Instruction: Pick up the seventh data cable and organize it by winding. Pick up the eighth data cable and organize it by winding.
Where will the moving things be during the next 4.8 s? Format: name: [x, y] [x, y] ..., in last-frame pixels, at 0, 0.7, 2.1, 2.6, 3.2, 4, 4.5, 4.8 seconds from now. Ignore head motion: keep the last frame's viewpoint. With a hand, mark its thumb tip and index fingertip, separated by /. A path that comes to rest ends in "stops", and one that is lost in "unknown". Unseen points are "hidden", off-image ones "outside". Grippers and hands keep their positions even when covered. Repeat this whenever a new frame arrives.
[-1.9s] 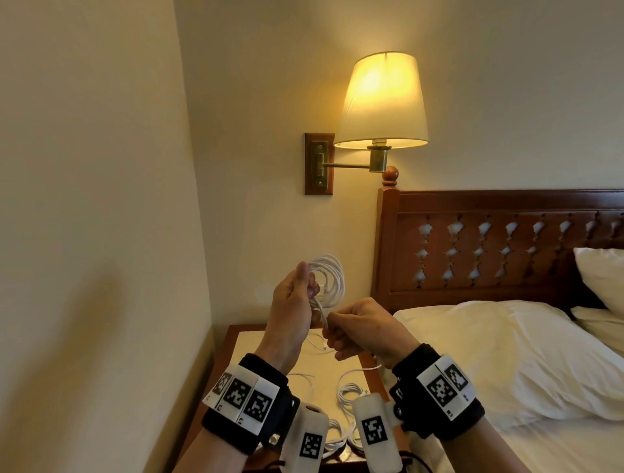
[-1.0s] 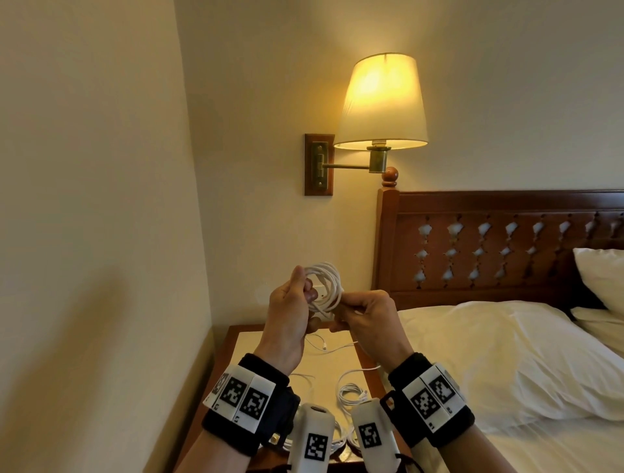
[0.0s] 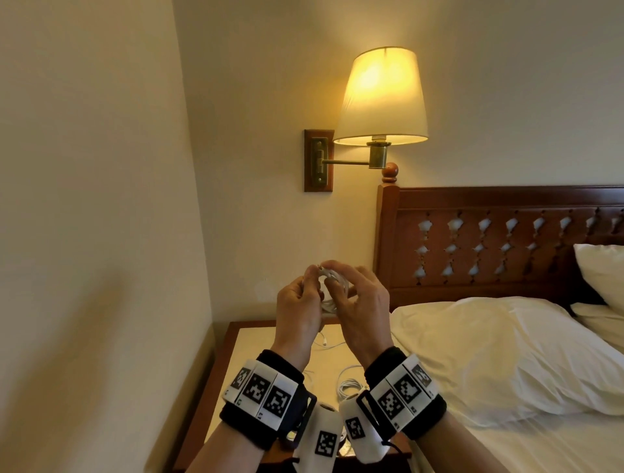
white data cable: [331, 289] [331, 292] [309, 316] [310, 365] [325, 394] stops
white data cable: [336, 346] [336, 346] [336, 346] [336, 346] [336, 346] [345, 327] [347, 327] [347, 320]
left hand: [314, 265]/[330, 287] [311, 271]/[318, 299] [299, 325]/[304, 328] [303, 370]/[305, 378] [322, 388]/[322, 400] [297, 411]/[293, 410] [299, 406]/[292, 408] [299, 365]/[300, 374]
right hand: [329, 277]/[324, 263] [357, 267]/[354, 268] [330, 319]/[318, 322] [359, 438]/[353, 429] unknown

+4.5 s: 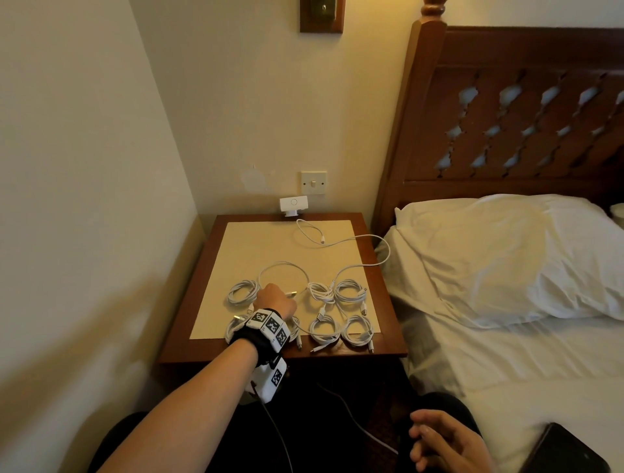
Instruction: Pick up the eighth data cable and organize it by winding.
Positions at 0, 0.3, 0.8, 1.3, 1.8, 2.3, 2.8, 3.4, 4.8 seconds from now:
white data cable: [357, 265] [361, 264] [346, 229] [358, 91] outside outside outside hidden [184, 7]
left hand: [289, 306]/[283, 308] [290, 267]/[291, 276] [286, 186]/[286, 190] outside/[280, 2] outside [87, 3]/[80, 40] outside outside/[122, 107] [147, 63]/[172, 103]
right hand: [417, 465]/[405, 434] [409, 441]/[408, 429] [392, 459]/[403, 438] [323, 207]/[365, 181] [321, 158]/[319, 159] outside outside outside/[407, 67] [386, 109]/[399, 145]

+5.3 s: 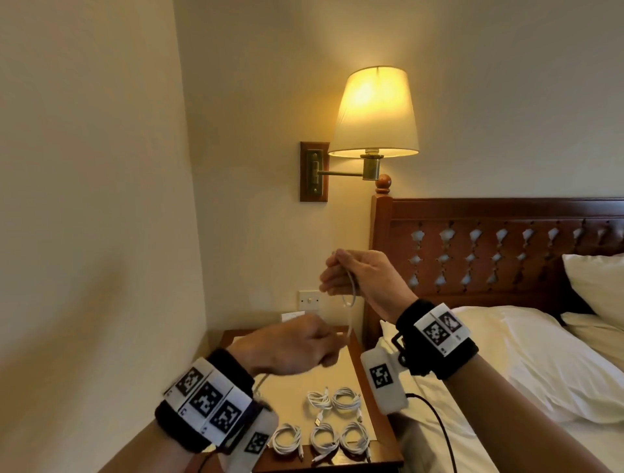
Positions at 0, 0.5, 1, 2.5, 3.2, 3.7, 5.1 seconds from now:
white data cable: [350, 300] [332, 288] [325, 287] [349, 296] [320, 297] [364, 268] [366, 261]
left hand: [347, 329]/[327, 358] [318, 251]/[319, 258] [316, 251]/[313, 276] [348, 274]/[345, 293] [321, 254]/[334, 279] [325, 336]/[310, 360] [305, 328]/[298, 350]
right hand: [339, 251]/[326, 268] [335, 254]/[322, 274] [337, 259]/[319, 267] [341, 264]/[324, 283] [341, 263]/[330, 273] [378, 238]/[370, 244] [388, 235]/[376, 240]

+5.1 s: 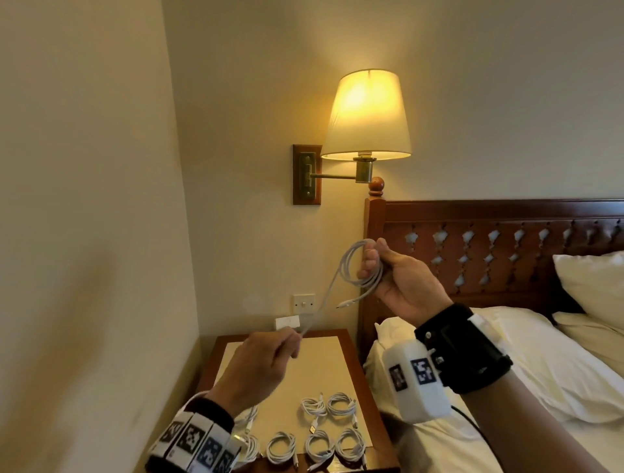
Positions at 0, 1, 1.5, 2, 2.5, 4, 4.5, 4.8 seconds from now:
white data cable: [360, 266] [313, 294] [355, 265] [335, 292] [318, 309] [303, 299] [296, 295] [302, 296]
left hand: [298, 336]/[291, 359] [306, 261]/[295, 276] [307, 339]/[290, 358] [325, 281]/[314, 287] [318, 269]/[319, 293] [289, 272]/[294, 301] [277, 263]/[282, 289] [283, 266]/[289, 292]
right hand: [382, 239]/[369, 245] [335, 257]/[319, 274] [372, 238]/[360, 247] [331, 262]/[320, 287] [326, 262]/[324, 284] [305, 297]/[327, 295] [315, 316]/[318, 293] [316, 324]/[304, 304]

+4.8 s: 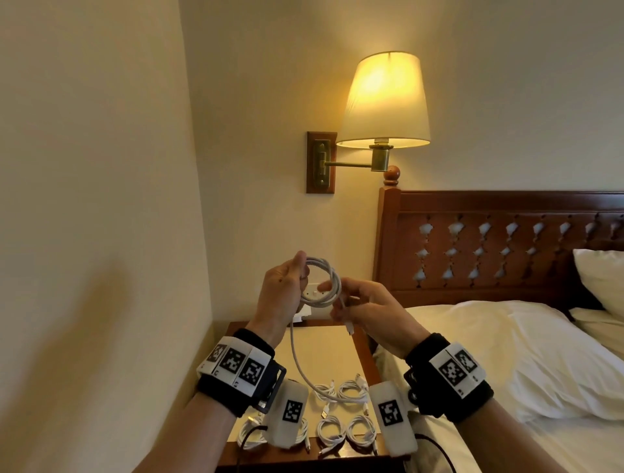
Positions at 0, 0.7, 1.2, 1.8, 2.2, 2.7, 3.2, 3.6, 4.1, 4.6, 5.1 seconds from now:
white data cable: [320, 283] [344, 269] [355, 267] [329, 286] [339, 273] [327, 278] [348, 267] [356, 263] [328, 276] [332, 284] [324, 274]
left hand: [301, 253]/[308, 279] [304, 273]/[308, 294] [341, 328]/[329, 348] [302, 260]/[302, 278] [291, 283]/[293, 279] [311, 270]/[330, 273] [299, 281]/[310, 275] [287, 294]/[298, 303] [318, 247]/[328, 265] [322, 253]/[327, 281] [300, 244]/[315, 268]
right hand: [334, 311]/[322, 292] [368, 254]/[351, 261] [363, 252]/[347, 264] [357, 259]/[343, 276] [367, 253]/[357, 265] [353, 254]/[342, 269] [373, 247]/[360, 259] [379, 242]/[369, 253] [344, 248]/[335, 267] [343, 254]/[339, 280] [348, 287]/[339, 259]

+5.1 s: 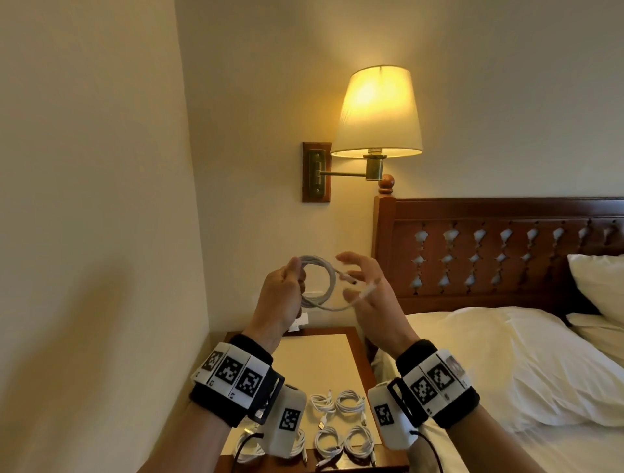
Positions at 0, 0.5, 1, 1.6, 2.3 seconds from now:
left hand: [293, 254]/[309, 277] [283, 253]/[304, 273] [287, 251]/[305, 275] [296, 264]/[311, 287] [304, 262]/[322, 288]
right hand: [341, 296]/[332, 268] [343, 292]/[337, 291] [326, 306]/[318, 309] [336, 296]/[336, 283] [328, 270]/[327, 257]

